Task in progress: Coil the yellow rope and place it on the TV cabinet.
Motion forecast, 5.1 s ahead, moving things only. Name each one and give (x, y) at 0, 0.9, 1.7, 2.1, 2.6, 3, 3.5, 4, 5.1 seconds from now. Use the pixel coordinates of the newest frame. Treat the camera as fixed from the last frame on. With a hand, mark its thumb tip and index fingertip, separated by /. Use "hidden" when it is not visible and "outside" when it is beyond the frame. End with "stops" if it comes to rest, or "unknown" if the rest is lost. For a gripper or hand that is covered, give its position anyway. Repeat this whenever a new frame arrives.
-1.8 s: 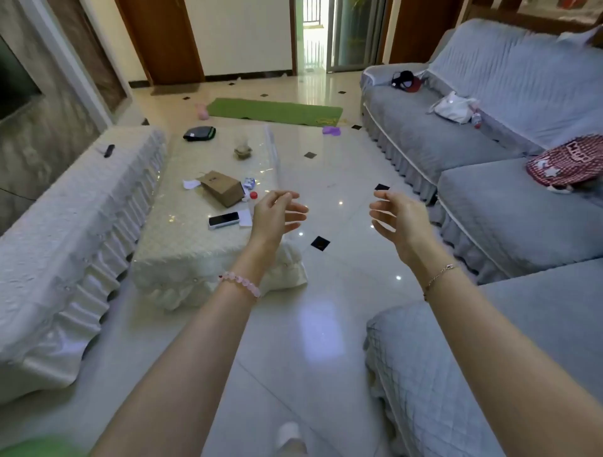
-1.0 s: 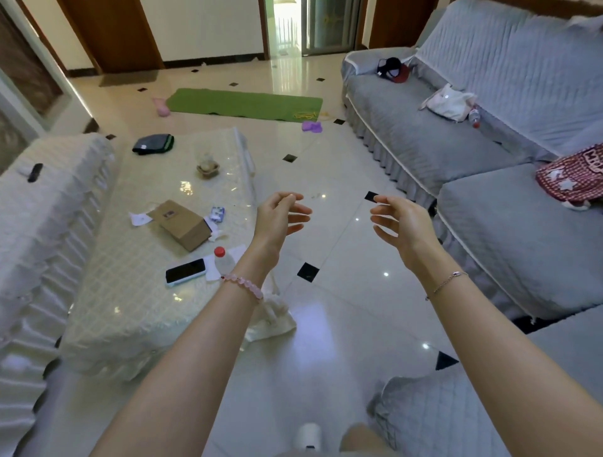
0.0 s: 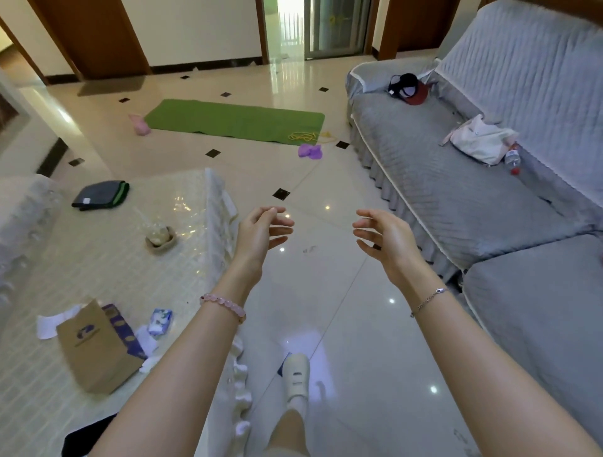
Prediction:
yellow rope: (308, 137) (308, 137) (308, 137) (308, 137) (308, 137) (308, 137) (308, 137) (308, 137) (308, 114)
left hand: (272, 212)/(284, 210) (265, 95)/(272, 93) (258, 50)/(263, 48) (239, 35)/(244, 33) (235, 25)/(239, 23) (247, 21)/(250, 20) (269, 30)/(271, 30) (282, 89)/(283, 88) (284, 102)/(285, 101)
right hand: (366, 212)/(354, 213) (319, 94)/(312, 93) (297, 50)/(292, 50) (274, 35)/(269, 34) (265, 27)/(261, 25) (277, 26)/(273, 24) (291, 42)/(287, 40) (298, 103)/(296, 101) (304, 114)/(305, 115)

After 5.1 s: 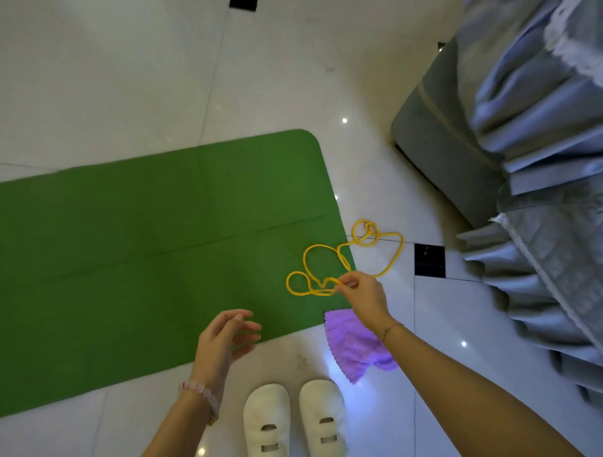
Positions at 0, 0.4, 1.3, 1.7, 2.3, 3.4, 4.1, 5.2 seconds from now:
yellow rope: (341, 264) (417, 247) hidden hidden hidden hidden hidden hidden
left hand: (241, 317)/(253, 317) (181, 358)/(213, 367) unknown
right hand: (334, 286)/(337, 284) (415, 258)/(427, 253) unknown

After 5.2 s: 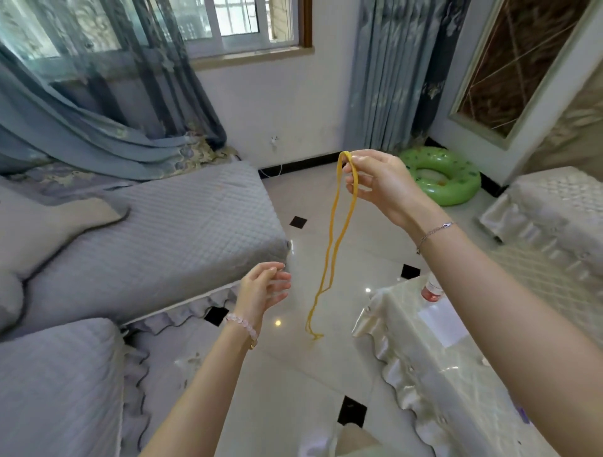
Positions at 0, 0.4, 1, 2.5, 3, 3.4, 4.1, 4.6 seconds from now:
yellow rope: (334, 245) (339, 168) (378, 112) (541, 68) (593, 57) outside outside outside
left hand: (274, 271)/(286, 268) (292, 190)/(300, 189) (345, 125)/(352, 124) (516, 74)/(520, 73) (591, 62)/(596, 59) outside outside outside
right hand: (350, 161)/(340, 161) (353, 104)/(345, 103) (392, 69)/(387, 68) (579, 33)/(576, 33) outside outside outside outside

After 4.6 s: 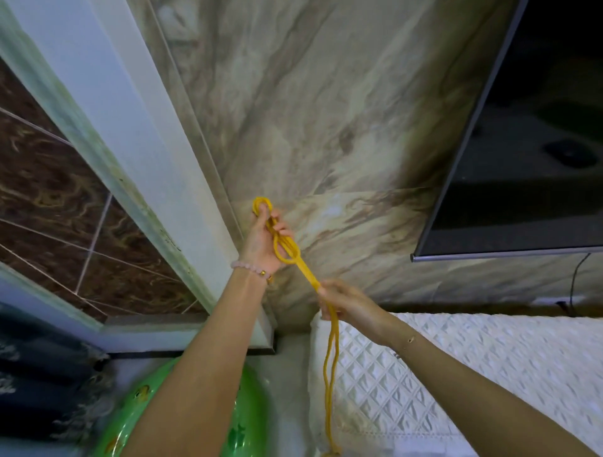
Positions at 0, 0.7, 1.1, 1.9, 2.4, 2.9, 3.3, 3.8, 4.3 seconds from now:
yellow rope: (301, 266) (332, 257) (317, 254) (318, 259) (305, 273) (335, 292) (326, 284) (308, 280) (329, 305)
left hand: (266, 205)/(268, 209) (342, 245)/(343, 243) (315, 232)/(308, 247) (324, 236)/(330, 235) (309, 242)/(309, 246) (351, 292)/(347, 287) (328, 266)/(336, 277) (301, 250)/(304, 259) (341, 291)/(347, 294)
right hand: (317, 289)/(315, 295) (333, 234)/(340, 252) (350, 247)/(347, 238) (335, 280)/(326, 255) (365, 285)/(360, 291) (353, 270)/(356, 277) (359, 264)/(351, 272) (346, 303)/(332, 294) (338, 309)/(343, 281)

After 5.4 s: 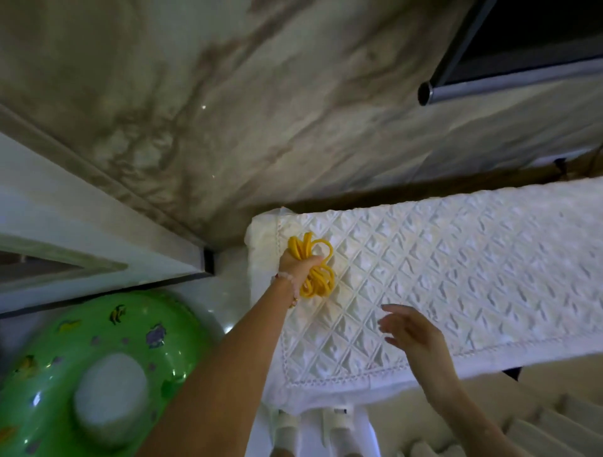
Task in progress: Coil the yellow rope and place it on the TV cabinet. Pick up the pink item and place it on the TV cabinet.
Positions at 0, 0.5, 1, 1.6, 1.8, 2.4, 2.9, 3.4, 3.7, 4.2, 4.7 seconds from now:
left hand: (328, 258)/(316, 256) (334, 264)/(306, 258) (307, 259)/(285, 265) (288, 263)/(283, 273) (285, 264)/(273, 268) (280, 281)/(271, 265) (278, 253)/(301, 257) unknown
right hand: (393, 322)/(381, 314) (376, 302)/(364, 289) (379, 299)/(365, 284) (369, 298)/(356, 284) (368, 294)/(353, 278) (351, 283)/(337, 272) (414, 270)/(384, 267) unknown

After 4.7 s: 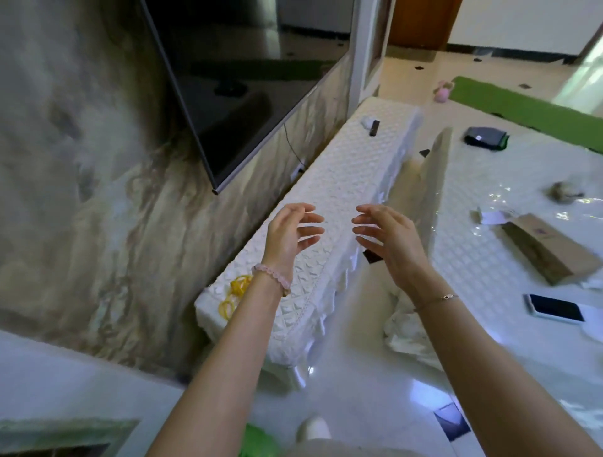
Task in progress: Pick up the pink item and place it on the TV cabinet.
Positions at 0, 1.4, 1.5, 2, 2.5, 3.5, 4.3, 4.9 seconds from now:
left hand: (302, 208)/(315, 211) outside outside outside outside outside outside outside
right hand: (368, 209)/(356, 210) outside outside outside outside outside outside outside

